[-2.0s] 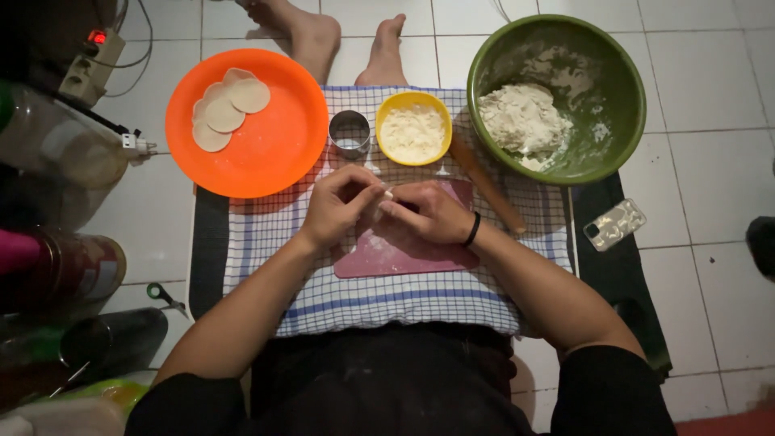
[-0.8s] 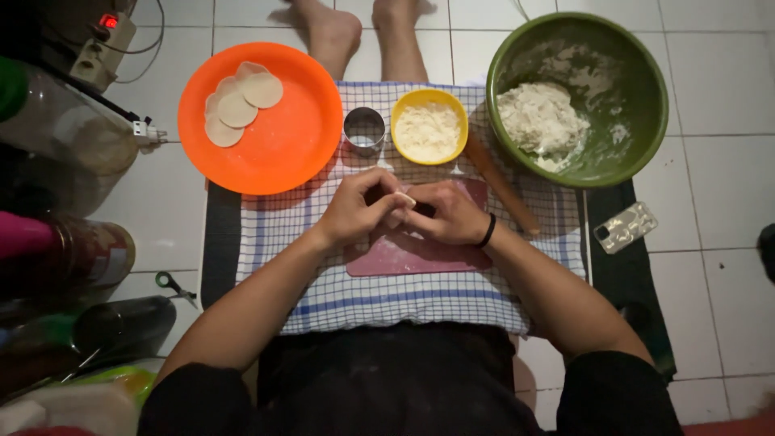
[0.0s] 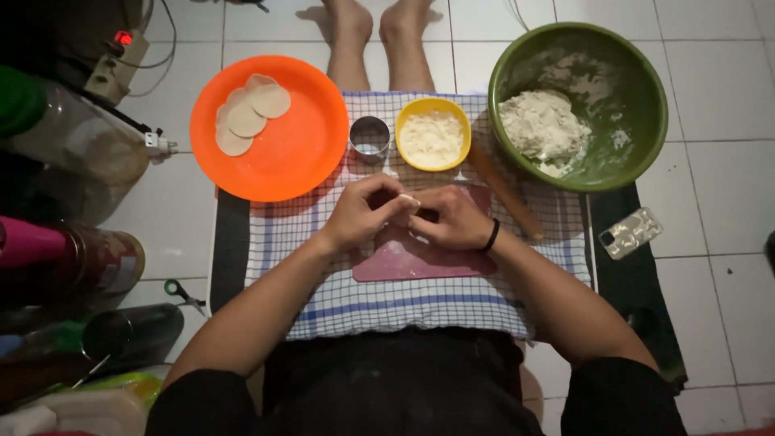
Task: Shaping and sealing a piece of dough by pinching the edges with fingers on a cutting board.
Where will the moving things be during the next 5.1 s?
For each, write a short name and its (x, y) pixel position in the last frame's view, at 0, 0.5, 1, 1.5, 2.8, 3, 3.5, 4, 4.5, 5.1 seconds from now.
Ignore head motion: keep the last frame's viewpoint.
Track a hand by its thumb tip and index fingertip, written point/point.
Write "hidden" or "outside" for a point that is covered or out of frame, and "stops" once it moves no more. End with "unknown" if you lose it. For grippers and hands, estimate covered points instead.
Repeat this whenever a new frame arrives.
right hand: (404, 223)/(417, 230) (402, 224)/(412, 224) (404, 222)/(409, 220) (405, 221)/(413, 221) (400, 217)/(415, 222) (400, 218)/(416, 222) (407, 211)/(420, 219) (407, 209)/(423, 223) (409, 201)/(426, 221) (419, 187)/(425, 217)

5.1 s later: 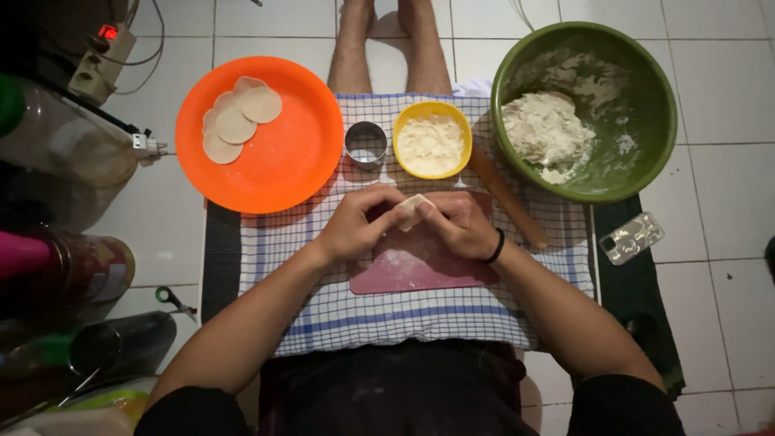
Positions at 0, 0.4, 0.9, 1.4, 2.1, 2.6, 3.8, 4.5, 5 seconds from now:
left hand: (406, 215)/(410, 211) (399, 209)/(411, 211) (406, 216)/(410, 188) (400, 208)/(400, 193) (406, 210)/(407, 206) (409, 216)/(409, 216) (417, 219)/(415, 209) (407, 210)/(406, 209) (409, 209)/(409, 206)
right hand: (417, 201)/(423, 231) (409, 222)/(423, 240) (412, 215)/(424, 233) (404, 230)/(419, 237) (408, 220)/(426, 233) (404, 227)/(414, 236) (407, 227)/(412, 232) (400, 228)/(406, 228) (406, 223)/(414, 227)

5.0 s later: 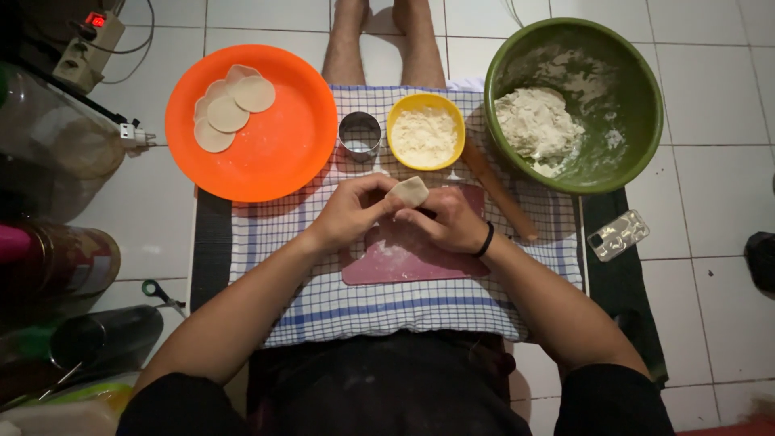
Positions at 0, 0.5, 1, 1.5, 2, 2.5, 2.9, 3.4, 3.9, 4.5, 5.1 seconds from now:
flat piece of white dough: (409, 193) (410, 192) (408, 194) (401, 192) (394, 189) (394, 192) (393, 197) (396, 202) (396, 203) (397, 210) (397, 209)
right hand: (400, 214)/(408, 218) (402, 210)/(415, 223) (396, 217)/(408, 223) (399, 212)/(410, 219) (400, 210)/(414, 222) (399, 214)/(417, 227) (399, 214)/(415, 227) (400, 215)/(418, 229) stops

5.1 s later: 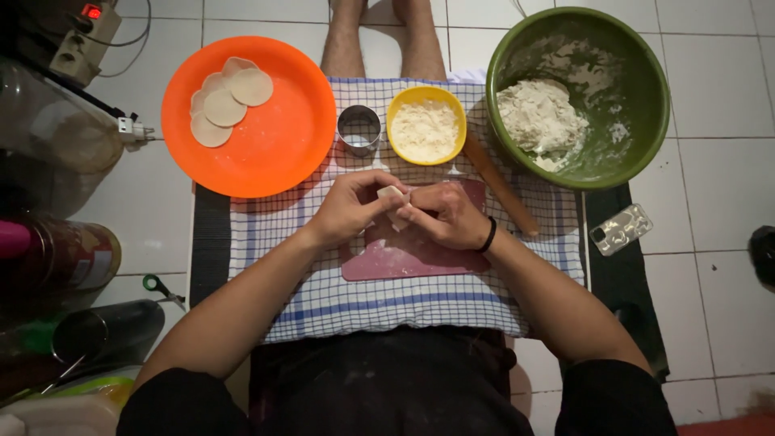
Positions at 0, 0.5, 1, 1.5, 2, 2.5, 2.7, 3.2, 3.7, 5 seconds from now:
left hand: (405, 203)/(405, 190) (403, 198)/(406, 184) (397, 187)/(399, 176) (401, 197)/(397, 191) (397, 197)/(392, 192) (402, 202)/(399, 196) (402, 202)/(394, 197) (400, 191)/(400, 197) (392, 182)/(400, 186) (405, 204)/(405, 186)
right hand: (401, 209)/(422, 224) (397, 208)/(421, 225) (393, 212)/(417, 222) (405, 200)/(416, 213) (396, 210)/(405, 214) (395, 213)/(403, 218) (395, 216)/(402, 218) (401, 204)/(415, 218) (400, 208)/(413, 220) (393, 215)/(414, 230)

